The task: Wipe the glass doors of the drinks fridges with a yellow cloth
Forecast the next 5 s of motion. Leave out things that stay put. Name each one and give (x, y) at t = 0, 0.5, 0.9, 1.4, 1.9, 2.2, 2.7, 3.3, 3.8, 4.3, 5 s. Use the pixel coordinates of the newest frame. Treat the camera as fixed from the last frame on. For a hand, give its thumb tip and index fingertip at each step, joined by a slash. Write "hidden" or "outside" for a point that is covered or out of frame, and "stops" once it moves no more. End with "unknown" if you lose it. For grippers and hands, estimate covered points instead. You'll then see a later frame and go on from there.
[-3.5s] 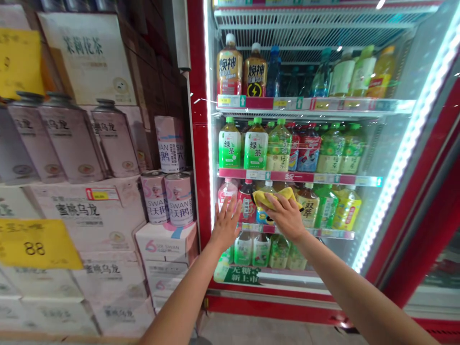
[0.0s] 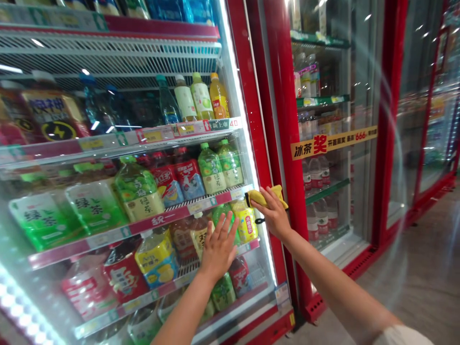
yellow cloth: (266, 197) (268, 201) (267, 200) (246, 207) (240, 205) (205, 221) (177, 237) (138, 252) (163, 229) (143, 255) (92, 238)
left hand: (238, 244)/(238, 220) (236, 242)/(237, 218) (220, 248)/(223, 224) (207, 256)/(203, 231) (196, 258)/(190, 233) (182, 262)/(170, 236) (153, 279)/(140, 252) (136, 281)/(121, 260) (193, 246)/(181, 224) (165, 267)/(163, 252) (120, 260)/(116, 244)
right hand: (264, 210)/(251, 205) (265, 209)/(253, 198) (264, 206)/(255, 196) (244, 215)/(232, 207) (236, 215)/(222, 208) (207, 227)/(192, 220) (174, 246)/(157, 244) (145, 254)/(142, 227) (190, 235)/(187, 218) (177, 252)/(160, 244) (164, 262)/(138, 250)

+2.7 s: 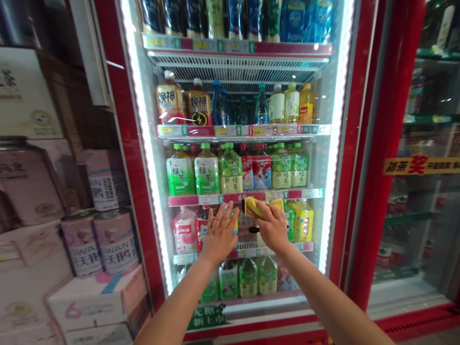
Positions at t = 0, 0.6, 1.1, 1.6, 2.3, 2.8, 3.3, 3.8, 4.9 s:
yellow cloth: (262, 207) (248, 206) (254, 198) (237, 212) (211, 189) (180, 201) (178, 214) (153, 228) (147, 181)
left hand: (237, 233)/(239, 209) (239, 227)/(242, 207) (272, 219)/(273, 197) (249, 227)/(254, 214) (223, 210)/(227, 197) (200, 213)/(202, 198) (182, 227)/(183, 208) (167, 234)/(158, 218) (167, 193)/(160, 176)
right hand: (258, 214)/(247, 208) (256, 209)/(252, 189) (286, 206)/(281, 193) (272, 216)/(262, 206) (258, 221)/(246, 206) (249, 228)/(236, 212) (238, 240)/(224, 226) (233, 244)/(217, 231) (222, 231)/(211, 213)

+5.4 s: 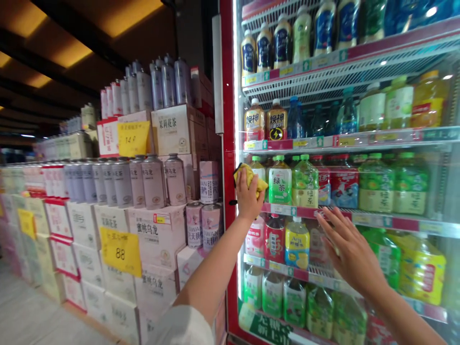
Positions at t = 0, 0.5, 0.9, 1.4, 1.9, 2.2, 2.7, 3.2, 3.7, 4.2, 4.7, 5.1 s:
yellow cloth: (249, 178) (278, 180) (271, 167) (297, 157) (326, 158) (352, 189) (391, 194) (450, 185) outside outside outside outside
left hand: (259, 192)/(257, 178) (284, 195)/(285, 178) (283, 177)/(280, 160) (309, 173)/(310, 155) (335, 178)/(343, 159) (349, 206)/(371, 192) (383, 211)/(413, 201) (444, 204)/outside outside outside outside (454, 164)/outside
right hand: (325, 237)/(319, 216) (344, 232)/(338, 211) (365, 232)/(358, 210) (389, 231)/(377, 208) (420, 236)/(422, 211) (438, 241)/(436, 215) outside/(454, 205) outside outside outside outside outside

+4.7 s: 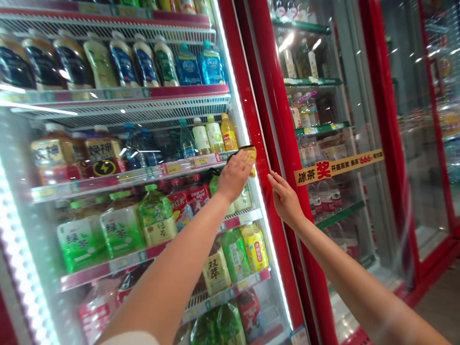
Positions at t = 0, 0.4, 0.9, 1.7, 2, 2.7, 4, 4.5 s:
yellow cloth: (247, 159) (239, 175) (201, 175) (168, 201) (137, 230) (59, 233) outside (10, 210)
left hand: (245, 176)/(255, 164) (233, 190)/(243, 180) (202, 199)/(210, 182) (163, 223)/(171, 201) (134, 244)/(138, 221) (78, 249)/(73, 226) (8, 250)/outside (25, 223)/(13, 203)
right hand: (274, 189)/(265, 175) (262, 191)/(251, 179) (243, 199)/(228, 185) (206, 226)/(185, 213) (185, 237)/(169, 228) (158, 246)/(138, 238) (147, 263)/(124, 255) (153, 260)/(116, 255)

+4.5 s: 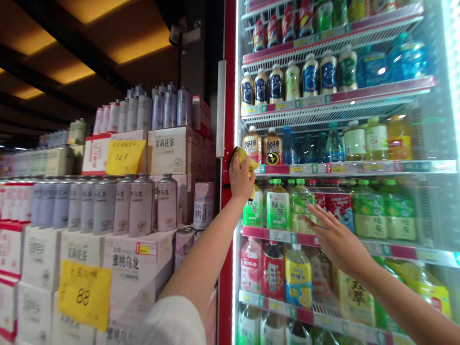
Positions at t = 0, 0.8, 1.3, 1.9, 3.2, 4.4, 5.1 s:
yellow cloth: (245, 164) (256, 159) (275, 164) (286, 150) (395, 154) outside outside
left hand: (248, 174)/(247, 160) (265, 172)/(267, 156) (278, 179)/(285, 163) (294, 166)/(298, 148) (392, 177)/(403, 158) outside outside
right hand: (323, 232)/(299, 215) (349, 207)/(330, 195) (386, 210)/(358, 196) (411, 201)/(379, 184) outside/(440, 199) outside outside

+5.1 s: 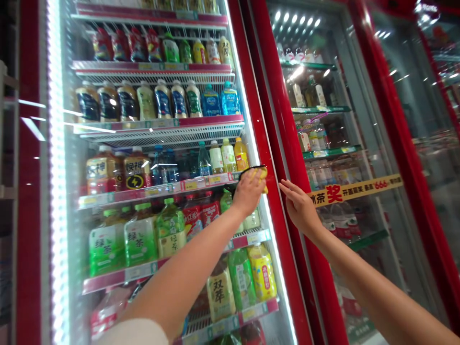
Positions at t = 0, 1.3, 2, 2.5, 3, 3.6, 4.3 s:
yellow cloth: (257, 177) (180, 182) (152, 179) (111, 195) (76, 209) (52, 220) (101, 179)
left hand: (258, 186)/(264, 176) (186, 195)/(190, 179) (156, 197)/(161, 181) (118, 209)/(118, 188) (92, 220)/(92, 199) (61, 221)/(54, 204) (104, 189)/(102, 173)
right hand: (289, 197)/(276, 183) (233, 197)/(219, 183) (194, 195)/(191, 185) (158, 210)/(148, 196) (159, 213)/(150, 199) stops

